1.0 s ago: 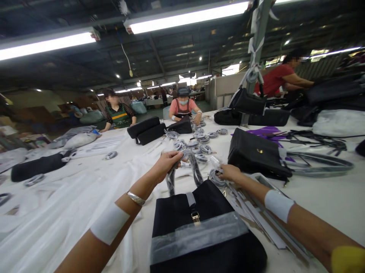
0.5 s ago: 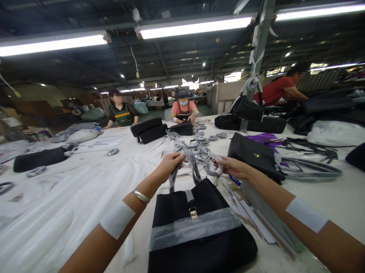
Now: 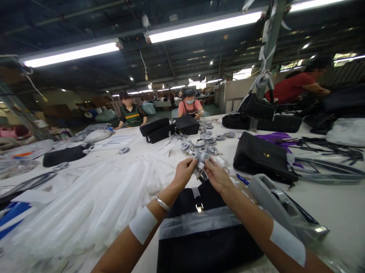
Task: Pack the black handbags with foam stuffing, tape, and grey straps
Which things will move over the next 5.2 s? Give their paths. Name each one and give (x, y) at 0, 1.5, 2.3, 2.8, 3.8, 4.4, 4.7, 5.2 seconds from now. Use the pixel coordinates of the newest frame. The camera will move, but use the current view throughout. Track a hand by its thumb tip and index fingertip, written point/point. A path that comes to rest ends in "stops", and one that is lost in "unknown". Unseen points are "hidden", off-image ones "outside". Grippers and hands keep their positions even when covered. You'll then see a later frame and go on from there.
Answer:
coiled grey strap: (202, 160) (202, 168) (198, 175) (197, 175) (200, 172) (197, 173) stops
small white paper strip: hidden hidden hidden (257, 216) (202, 192) (200, 192) (194, 187) (194, 183)
left hand: (198, 160)/(199, 167) (196, 174)/(195, 173) (195, 181)/(191, 176) (193, 182)/(191, 177) (195, 181)/(195, 176) (192, 183)/(189, 172) (192, 184)/(191, 181) (191, 184)/(192, 182)
right hand: (203, 159)/(207, 157) (199, 171)/(195, 172) (262, 221)/(260, 221) (261, 218)/(264, 223) (199, 184)/(193, 181) (201, 181)/(193, 181) (195, 188)/(191, 182) (195, 182)/(192, 181)

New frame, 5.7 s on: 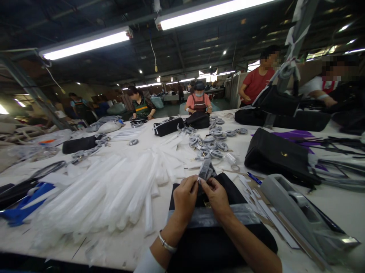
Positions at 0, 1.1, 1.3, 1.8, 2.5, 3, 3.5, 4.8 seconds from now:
coiled grey strap: (206, 169) (208, 169) (208, 168) (208, 169) (208, 173) (204, 171) (194, 181) (203, 158)
piece of clear tape: hidden hidden hidden (353, 250) (212, 186) (204, 184) hidden hidden
left hand: (197, 182)/(201, 177) (201, 183)/(197, 175) (203, 183)/(198, 175) (202, 184)/(197, 177) (203, 187)/(202, 180) (199, 184)/(196, 176) (199, 185)/(195, 171) (179, 177)/(183, 170)
right hand: (201, 180)/(202, 182) (321, 212)/(320, 210) (336, 220)/(324, 222) (356, 253)/(354, 257) (215, 189)/(213, 171) (207, 187)/(215, 171) (202, 182)/(191, 179) (193, 164)/(189, 162)

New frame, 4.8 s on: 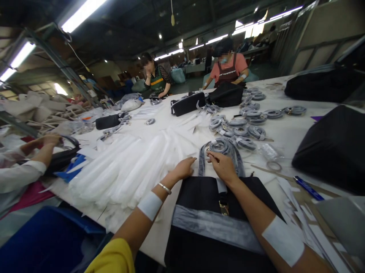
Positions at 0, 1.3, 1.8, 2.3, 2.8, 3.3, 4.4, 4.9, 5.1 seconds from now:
black handbag: (222, 226) (222, 226) (222, 226) (232, 235) (230, 235) (228, 235) stops
white foam sheet: (185, 152) (215, 163) (306, 126) (319, 191) (289, 172) (286, 198) hidden hidden hidden
left hand: (192, 168)/(197, 160) (183, 149)/(186, 137) (242, 162)/(245, 155) (278, 189)/(280, 185) (274, 186)/(276, 181) (274, 184)/(274, 179) (273, 183)/(271, 180) stops
right hand: (210, 156)/(205, 153) (223, 155)/(209, 166) (299, 134)/(289, 133) (307, 193)/(304, 184) (281, 192)/(275, 183) (284, 222)/(275, 208) outside outside outside

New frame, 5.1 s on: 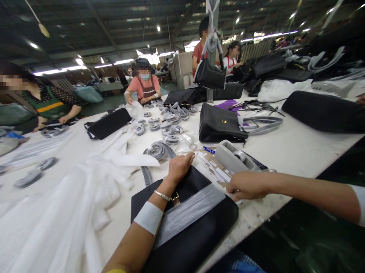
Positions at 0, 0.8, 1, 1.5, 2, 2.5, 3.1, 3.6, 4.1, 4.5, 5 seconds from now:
left hand: (192, 157)/(192, 155) (192, 157)/(192, 155) (189, 155)/(189, 153) (187, 155)/(188, 152) (192, 156)/(193, 153) (195, 158)/(190, 166) (197, 159)/(195, 165) (197, 157)/(194, 164) (186, 153)/(188, 154) (192, 153)/(193, 153) (195, 157)/(191, 162)
right hand: (237, 199)/(238, 201) (233, 199)/(235, 202) (232, 192)/(230, 196) (192, 165)/(196, 168) (193, 175)/(197, 176) (194, 172)/(197, 177) (191, 179)/(190, 174) (189, 173)/(194, 177) (193, 170)/(198, 177) (197, 184)/(199, 184) (201, 177)/(198, 175)

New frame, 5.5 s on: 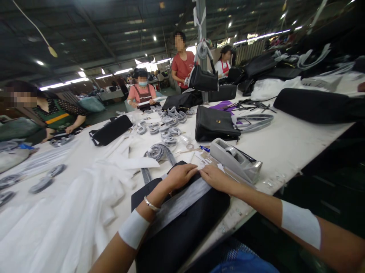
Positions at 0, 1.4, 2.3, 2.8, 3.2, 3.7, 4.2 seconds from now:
black handbag: (181, 212) (142, 215) (142, 215) (142, 215) (142, 215) (142, 215) (170, 214)
white foam sheet: (139, 162) (139, 162) (153, 163) (136, 153) (145, 164) (133, 169) (114, 197)
left hand: (196, 170)/(199, 166) (197, 178)/(199, 168) (151, 165)/(153, 154) (129, 151)/(128, 143) (151, 176)/(147, 157) (132, 191)/(134, 182) (122, 207)/(121, 208)
right hand: (200, 171)/(200, 176) (225, 192)/(209, 184) unknown

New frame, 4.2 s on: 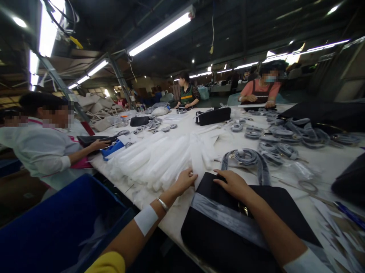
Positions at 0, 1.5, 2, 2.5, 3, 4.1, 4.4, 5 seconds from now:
black handbag: (240, 224) (217, 190) (221, 195) (224, 203) (226, 205) (226, 209) (226, 214) (248, 223)
white foam sheet: (198, 163) (191, 171) (189, 182) (187, 183) (184, 186) (188, 189) (190, 189) (194, 196)
left hand: (201, 174)/(199, 174) (201, 198)/(199, 190) (199, 197)/(197, 190) (190, 220)/(198, 217) (193, 213)/(198, 216) (182, 220)/(188, 220) (181, 217)/(190, 218) (206, 216)/(197, 206)
right hand: (216, 179)/(214, 171) (203, 173)/(199, 176) (202, 188)/(204, 193) (202, 191)/(206, 194) (195, 201)/(204, 199) (211, 192)/(208, 189) (207, 190)/(205, 189) (192, 190)/(196, 190)

